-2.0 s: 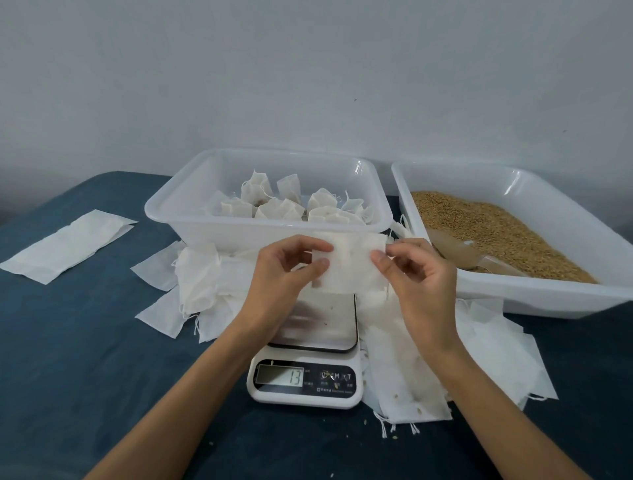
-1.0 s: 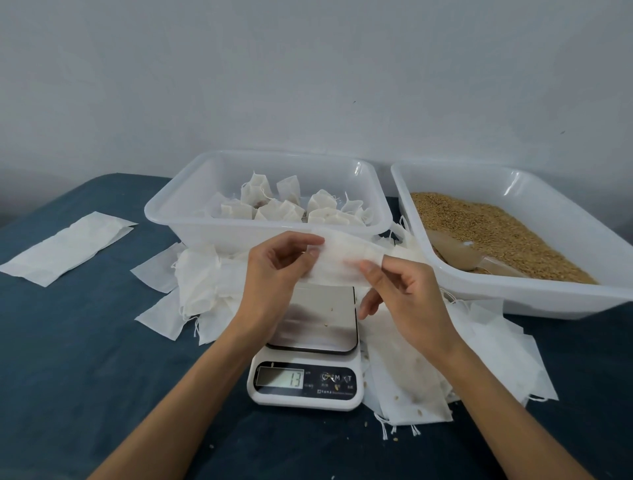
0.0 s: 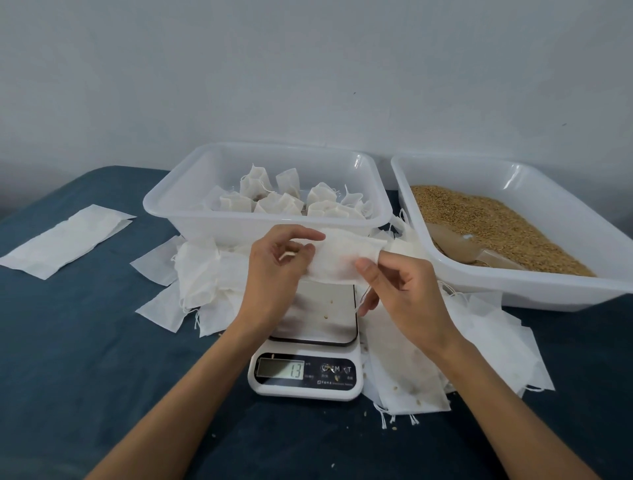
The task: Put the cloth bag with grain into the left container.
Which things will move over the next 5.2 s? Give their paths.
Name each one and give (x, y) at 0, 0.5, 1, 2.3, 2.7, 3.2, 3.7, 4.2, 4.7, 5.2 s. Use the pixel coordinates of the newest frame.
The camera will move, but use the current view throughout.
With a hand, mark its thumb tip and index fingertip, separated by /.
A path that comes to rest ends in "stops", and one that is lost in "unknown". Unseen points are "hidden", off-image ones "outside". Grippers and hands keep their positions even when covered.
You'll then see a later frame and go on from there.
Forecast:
white drawstring cloth bag: (343, 256) (332, 273) (329, 269) (322, 268) (333, 262) (332, 270) (334, 273) stops
clear plastic scoop: (461, 245) (461, 245) (462, 244) (472, 205) (438, 216) (397, 236) (391, 232) (383, 233) stops
left hand: (310, 248)/(322, 239) (357, 280)/(352, 258) (351, 274)/(356, 243) (354, 265)/(347, 239) (360, 268)/(357, 249) (360, 271)/(355, 254) (361, 271)/(356, 246) (361, 268)/(356, 245) (362, 271)/(355, 251) (360, 270)/(354, 252)
right hand: (358, 259)/(363, 281) (366, 235)/(348, 247) (481, 269)/(489, 259) (492, 229)/(495, 215) (471, 232)/(456, 212) (437, 235)/(416, 211) (435, 226)/(413, 204) (434, 220)/(411, 198) stops

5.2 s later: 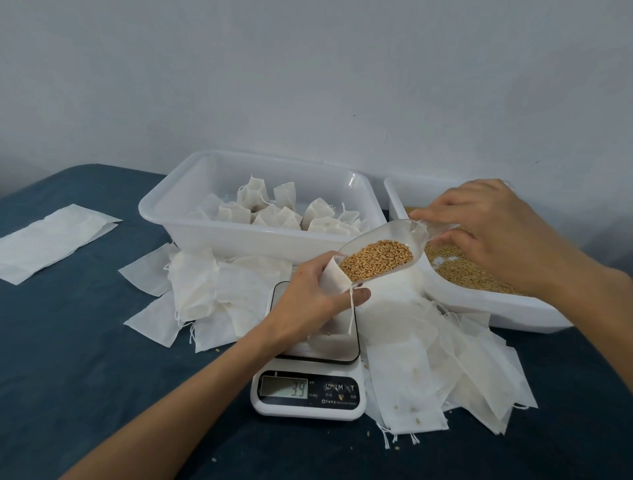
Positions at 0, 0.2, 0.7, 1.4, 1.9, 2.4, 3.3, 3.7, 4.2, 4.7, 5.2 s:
left hand: (365, 289)/(359, 270) (366, 289)/(358, 271) (367, 289)/(356, 268) (364, 289)/(354, 268) (363, 289)/(351, 266) (363, 289)/(352, 264) (365, 289)/(354, 258) stops

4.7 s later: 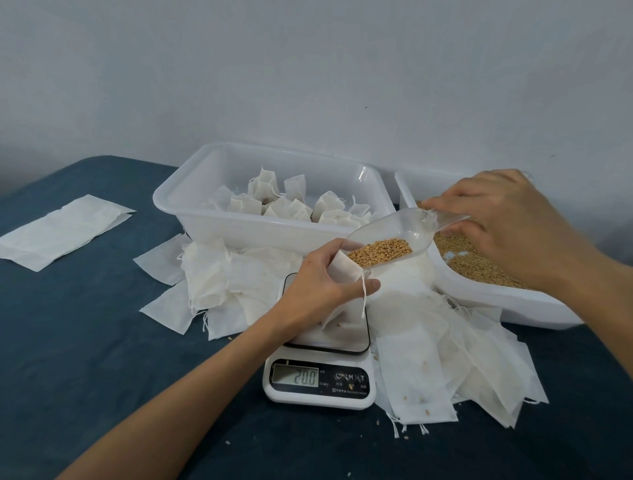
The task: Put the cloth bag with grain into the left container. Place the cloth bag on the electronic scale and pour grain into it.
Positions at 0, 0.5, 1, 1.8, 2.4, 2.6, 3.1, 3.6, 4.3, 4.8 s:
white drawstring cloth bag: (344, 284) (344, 284) (345, 282) (345, 285) (334, 276) (322, 214) (325, 184) (325, 196) (344, 192) (344, 192)
clear plastic scoop: (394, 240) (394, 240) (399, 243) (460, 260) stops
left hand: (377, 281)/(365, 247) (377, 281)/(366, 249) (374, 279)/(367, 250) (376, 280)/(372, 254) (348, 251)/(352, 242) (319, 190)/(328, 185) (310, 169)/(319, 169) (311, 183)/(318, 184) (363, 235)/(363, 239) (364, 263)/(372, 262)
right hand: (451, 228)/(432, 204) (450, 230)/(430, 209) (443, 249)/(428, 231) (485, 273)/(486, 272) (375, 261)/(372, 267) (375, 261)/(372, 267) (387, 260)/(383, 266) (380, 268)/(375, 273) (407, 250)/(393, 254) (406, 251)/(395, 256)

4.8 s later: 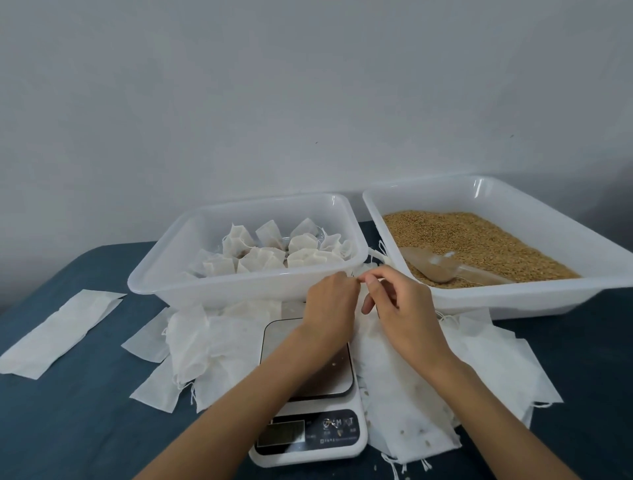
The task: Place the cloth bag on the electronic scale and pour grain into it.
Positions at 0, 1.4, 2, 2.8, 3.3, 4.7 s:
white drawstring cloth bag: hidden (328, 304) (337, 280) (329, 295) (328, 300) (337, 288)
left hand: (341, 294)/(351, 290) (314, 290)/(322, 286) (305, 289)/(291, 277) (330, 297)/(327, 314) (333, 300)/(325, 323) (310, 296)/(314, 282)
right hand: (369, 277)/(359, 284) (340, 291)/(333, 278) (351, 292)/(360, 297) (340, 299)/(349, 307) (331, 304)/(325, 304) (359, 282)/(367, 307)

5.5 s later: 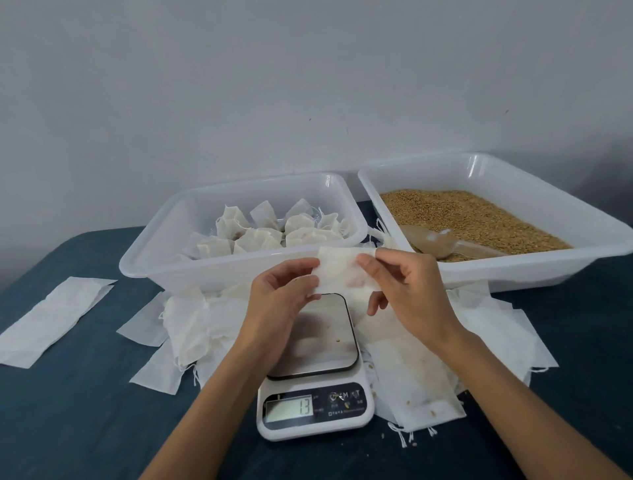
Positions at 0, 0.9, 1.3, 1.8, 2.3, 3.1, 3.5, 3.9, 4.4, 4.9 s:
clear plastic scoop: (437, 241) (437, 241) (437, 241) (437, 241) (437, 241) (433, 214) (427, 219) (424, 197) (356, 246) (350, 243)
white drawstring cloth bag: (345, 270) (338, 286) (328, 290) (330, 298) (321, 289) (308, 285) (309, 286) (308, 284) (318, 286) (319, 287)
left hand: (316, 282)/(319, 264) (375, 310)/(332, 239) (352, 291)/(339, 263) (354, 298)/(345, 258) (356, 285)/(332, 279) (341, 279)/(323, 272) (341, 278)/(323, 272) (340, 279)/(323, 271) (346, 286)/(331, 272) (347, 291)/(334, 275)
right hand: (361, 253)/(372, 283) (322, 257)/(343, 277) (287, 248)/(325, 280) (280, 249)/(320, 298) (450, 241)/(455, 225) (468, 211)/(464, 208) (458, 215)/(457, 214) (451, 209)/(455, 206) (408, 236)/(387, 225) (414, 212)/(382, 204)

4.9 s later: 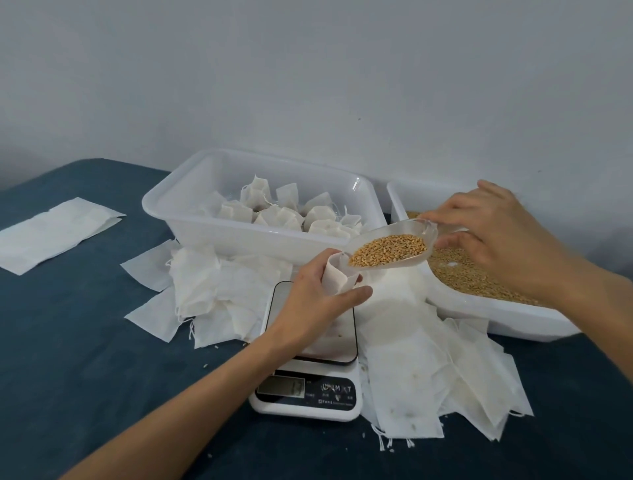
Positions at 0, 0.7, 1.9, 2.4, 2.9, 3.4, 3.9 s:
clear plastic scoop: (394, 246) (390, 248) (391, 250) (387, 248) (380, 247) (374, 250) (375, 250)
white drawstring cloth bag: (338, 280) (338, 281) (334, 283) (334, 287) (328, 288) stops
right hand: (450, 237)/(421, 220) (447, 238)/(424, 219) (441, 236)/(421, 216) (439, 237)/(421, 218) (440, 236)/(419, 215) (435, 237)/(415, 217) (434, 239)/(416, 218)

